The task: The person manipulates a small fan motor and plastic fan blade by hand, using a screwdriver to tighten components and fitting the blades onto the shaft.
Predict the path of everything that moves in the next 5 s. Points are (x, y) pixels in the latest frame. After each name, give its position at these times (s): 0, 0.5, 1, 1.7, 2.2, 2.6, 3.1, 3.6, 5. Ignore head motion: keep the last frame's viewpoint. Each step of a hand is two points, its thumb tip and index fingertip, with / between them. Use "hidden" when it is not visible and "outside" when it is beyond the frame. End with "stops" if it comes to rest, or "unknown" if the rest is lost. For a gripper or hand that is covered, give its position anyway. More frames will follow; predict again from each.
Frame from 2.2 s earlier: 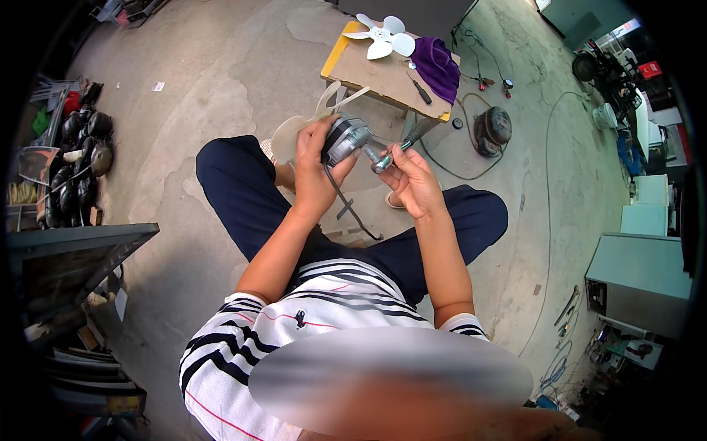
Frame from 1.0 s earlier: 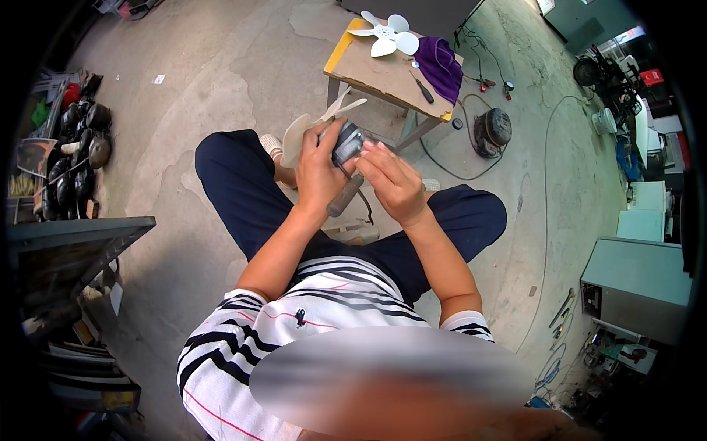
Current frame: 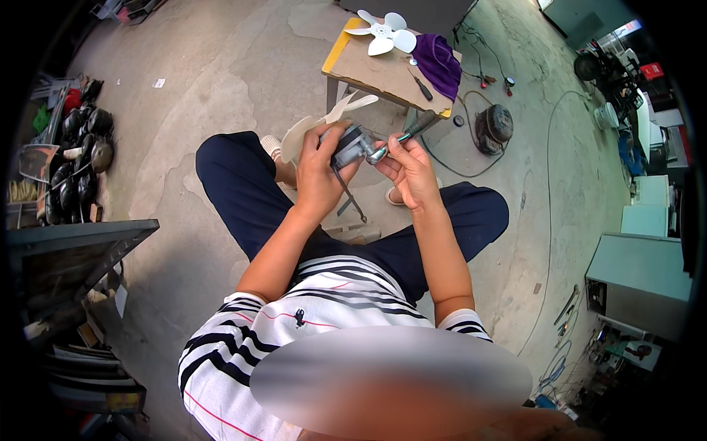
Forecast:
silver fan motor with beige blades: (347, 144) (340, 138) (344, 141) (344, 144) (339, 144) (341, 147) (347, 150) (324, 133) (390, 140)
ratchet wrench with dark handle: (402, 138) (414, 148) (364, 184) (394, 148) (380, 156) (402, 142) (398, 147) (414, 150) (433, 159)
left hand: (358, 160)/(347, 123) (353, 152)/(335, 117) (352, 155)/(339, 119) (348, 157)/(341, 122) (346, 156)/(337, 123) (349, 159)/(339, 127) (353, 166)/(352, 130) (334, 137)/(311, 111) (379, 171)/(386, 120)
right hand: (392, 138)/(388, 137) (385, 153)/(392, 143) (368, 165)/(365, 156) (369, 162)/(372, 146) (366, 157)/(372, 145) (376, 150)/(379, 146) (392, 147)/(379, 154) (399, 143)/(391, 138) (386, 170)/(407, 124)

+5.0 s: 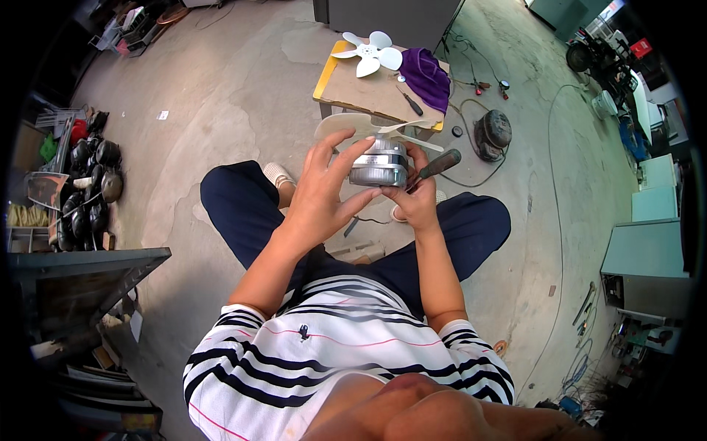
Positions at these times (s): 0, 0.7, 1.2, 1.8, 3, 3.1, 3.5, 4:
silver fan motor with beige blades: (378, 161) (347, 173) (344, 172) (340, 173) stops
ratchet wrench with dark handle: (423, 174) (425, 169) (422, 165) (397, 191) (412, 167) (409, 173) (355, 214) (350, 208)
left hand: (369, 192)/(368, 142) (355, 185)/(337, 149) (351, 177)/(332, 147) (351, 185)/(336, 148) stops
right hand: (378, 190)/(395, 143) (423, 159)/(411, 159) (404, 171)/(401, 164) (374, 188)/(382, 176) (391, 173)/(389, 168) (382, 180)/(387, 170) (360, 192)/(357, 187) (356, 189)/(356, 180)

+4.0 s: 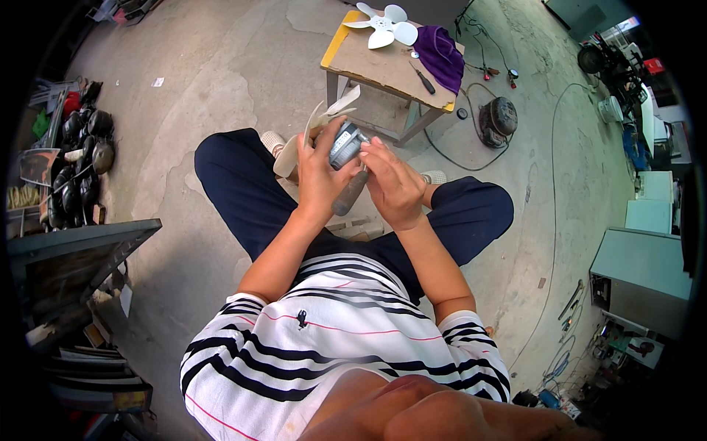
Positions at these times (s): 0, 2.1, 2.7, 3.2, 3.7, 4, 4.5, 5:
silver fan motor with beige blades: (345, 144) (382, 142) (373, 151) (362, 153) (356, 150) (356, 149) (351, 151) (351, 153)
ratchet wrench with dark handle: (357, 183) (407, 164) (425, 162) (434, 150) (458, 157) (429, 175) (432, 156) (427, 170)
left hand: (359, 161)/(345, 118) (382, 174)/(360, 112) (370, 181)/(363, 123) (365, 166)/(341, 118) (367, 169)/(347, 124) (370, 169)/(351, 123) (368, 168)/(348, 123) (366, 171)/(347, 127)
right hand: (364, 164)/(366, 155) (391, 172)/(381, 145) (376, 181)/(396, 132) (412, 154)/(409, 133) (456, 150)/(430, 160) (410, 169)/(406, 167) (428, 155)/(416, 151) (398, 174)/(404, 163)

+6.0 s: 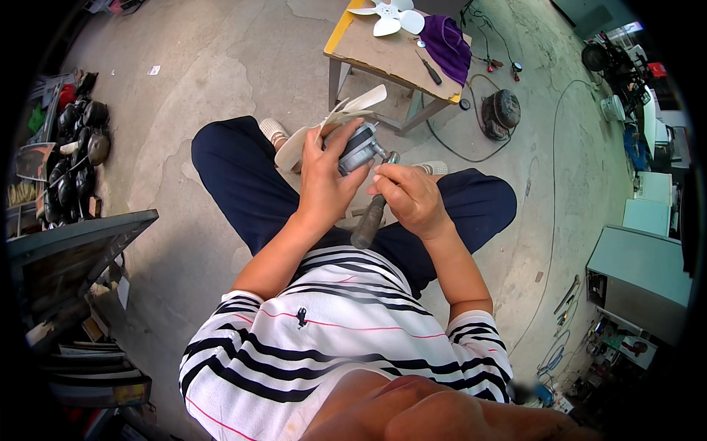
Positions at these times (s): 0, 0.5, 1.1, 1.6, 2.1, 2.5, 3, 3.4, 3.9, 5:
silver fan motor with beige blades: (355, 147) (364, 149) (356, 147) (360, 153) (360, 152) (358, 152) (356, 147) (357, 149) (354, 152) (374, 151)
ratchet wrench with dark handle: (378, 200) (428, 141) (403, 179) (395, 191) (434, 146) (420, 149) (402, 187) (374, 196) (406, 154) (432, 163)
left hand: (366, 166)/(360, 122) (379, 168)/(368, 126) (372, 163)/(360, 122) (374, 171)/(364, 128) (372, 165)/(364, 126) (372, 168)/(357, 127) (371, 162)/(358, 121) (371, 167)/(362, 124) (368, 167)/(359, 128) (391, 169)/(376, 125)
right hand: (382, 185)/(377, 178) (430, 139)/(419, 140) (384, 170)/(393, 164) (373, 186)/(383, 173) (449, 144)/(423, 145) (413, 147)/(401, 149) (376, 180)/(390, 171) (365, 183)/(373, 177) (392, 161)/(397, 138) (431, 174)/(416, 157)

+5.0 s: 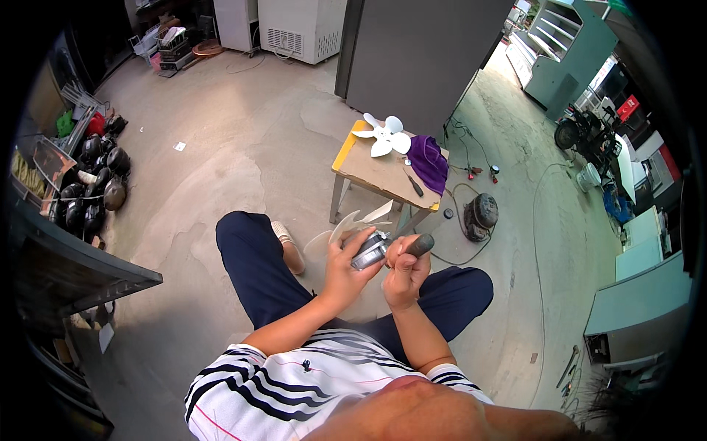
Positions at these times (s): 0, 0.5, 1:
silver fan motor with beige blades: (369, 249) (352, 236) (350, 219)
ratchet wrench with dark handle: (411, 250) (398, 233) (389, 258)
left hand: (382, 264)/(371, 229) (361, 244)/(346, 214) (349, 229)/(329, 191)
right hand: (410, 256)/(400, 249) (390, 231)/(386, 227) (368, 249)/(376, 228)

